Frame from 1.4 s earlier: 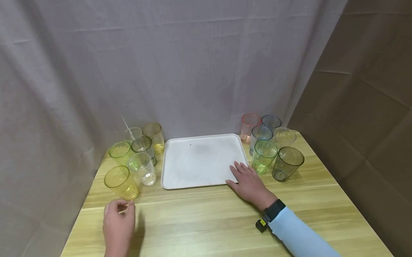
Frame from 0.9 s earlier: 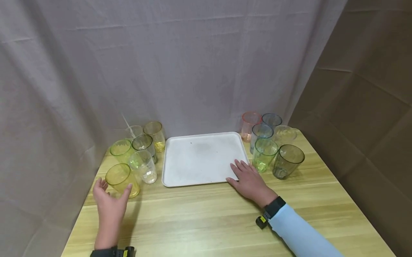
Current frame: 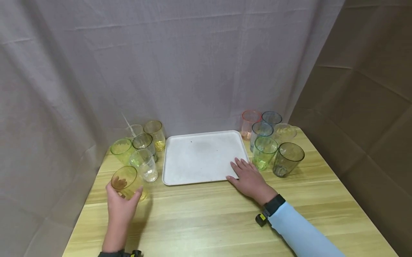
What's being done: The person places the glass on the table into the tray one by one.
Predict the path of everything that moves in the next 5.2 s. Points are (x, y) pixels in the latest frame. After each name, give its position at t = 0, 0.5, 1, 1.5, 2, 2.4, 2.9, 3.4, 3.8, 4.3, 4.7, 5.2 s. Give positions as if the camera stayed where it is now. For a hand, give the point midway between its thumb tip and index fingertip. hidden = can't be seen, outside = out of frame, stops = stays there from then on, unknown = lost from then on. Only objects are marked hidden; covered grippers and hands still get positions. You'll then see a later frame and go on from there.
yellow glass: (129, 183) (153, 182) (171, 165) (175, 150) (174, 136) (174, 130) stops
left hand: (138, 181) (161, 181) (179, 164) (182, 148) (180, 133) (180, 128) (180, 127) (181, 128) (181, 129) (181, 130) (182, 138) (187, 171)

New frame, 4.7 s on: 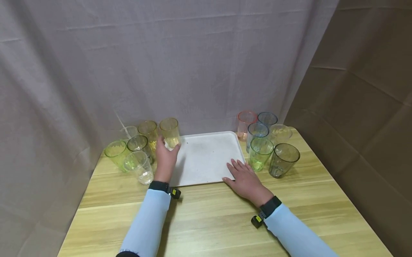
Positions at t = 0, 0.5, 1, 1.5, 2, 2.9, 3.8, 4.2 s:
clear glass: (140, 168) (140, 168) (140, 168) (140, 168) (139, 167) (157, 157) (165, 147) (166, 148)
left hand: (178, 139) (183, 173) (149, 180) (146, 169) (147, 168) (165, 157) (173, 147) (173, 147)

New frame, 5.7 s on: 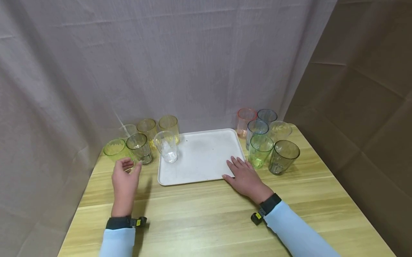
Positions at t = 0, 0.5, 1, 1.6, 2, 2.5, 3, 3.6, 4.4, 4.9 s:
green glass: (118, 151) (118, 151) (119, 154) (118, 155) (118, 159) (135, 163) (159, 158) (165, 163) stops
left hand: (143, 160) (121, 160) (123, 152) (124, 153) (126, 156) (143, 160) (166, 158) (171, 161) (172, 162) (175, 169)

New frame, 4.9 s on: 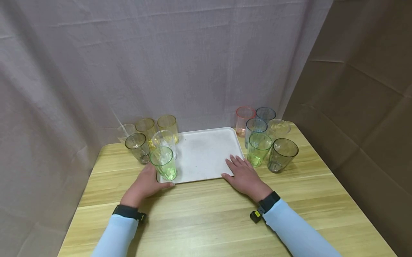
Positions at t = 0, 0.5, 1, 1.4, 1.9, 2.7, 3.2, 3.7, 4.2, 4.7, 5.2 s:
dark grey glass: (282, 155) (282, 155) (282, 155) (282, 155) (282, 155) (261, 164) (222, 168) (204, 160) (191, 139) (188, 125) (187, 126)

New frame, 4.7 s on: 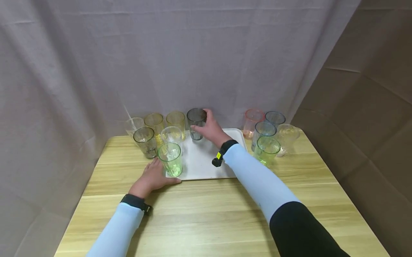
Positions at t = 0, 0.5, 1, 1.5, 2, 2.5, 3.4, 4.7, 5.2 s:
green glass: (267, 151) (267, 151) (267, 151) (267, 151) (267, 151) (267, 151) (267, 151) (262, 151) (231, 145)
right hand: (205, 118) (203, 119) (205, 119) (204, 120) (210, 122) (226, 153) (280, 159) (268, 149) (237, 143)

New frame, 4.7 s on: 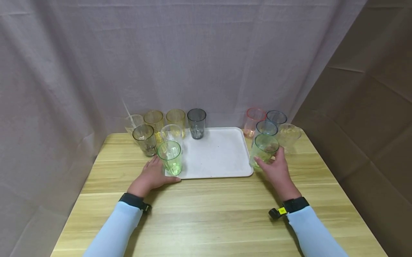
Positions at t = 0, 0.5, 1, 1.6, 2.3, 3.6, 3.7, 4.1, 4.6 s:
green glass: (263, 151) (231, 144) (204, 138) (197, 137) stops
right hand: (269, 149) (237, 142) (211, 136) (204, 136) (204, 137) (286, 152) (293, 151) (297, 137) (296, 136)

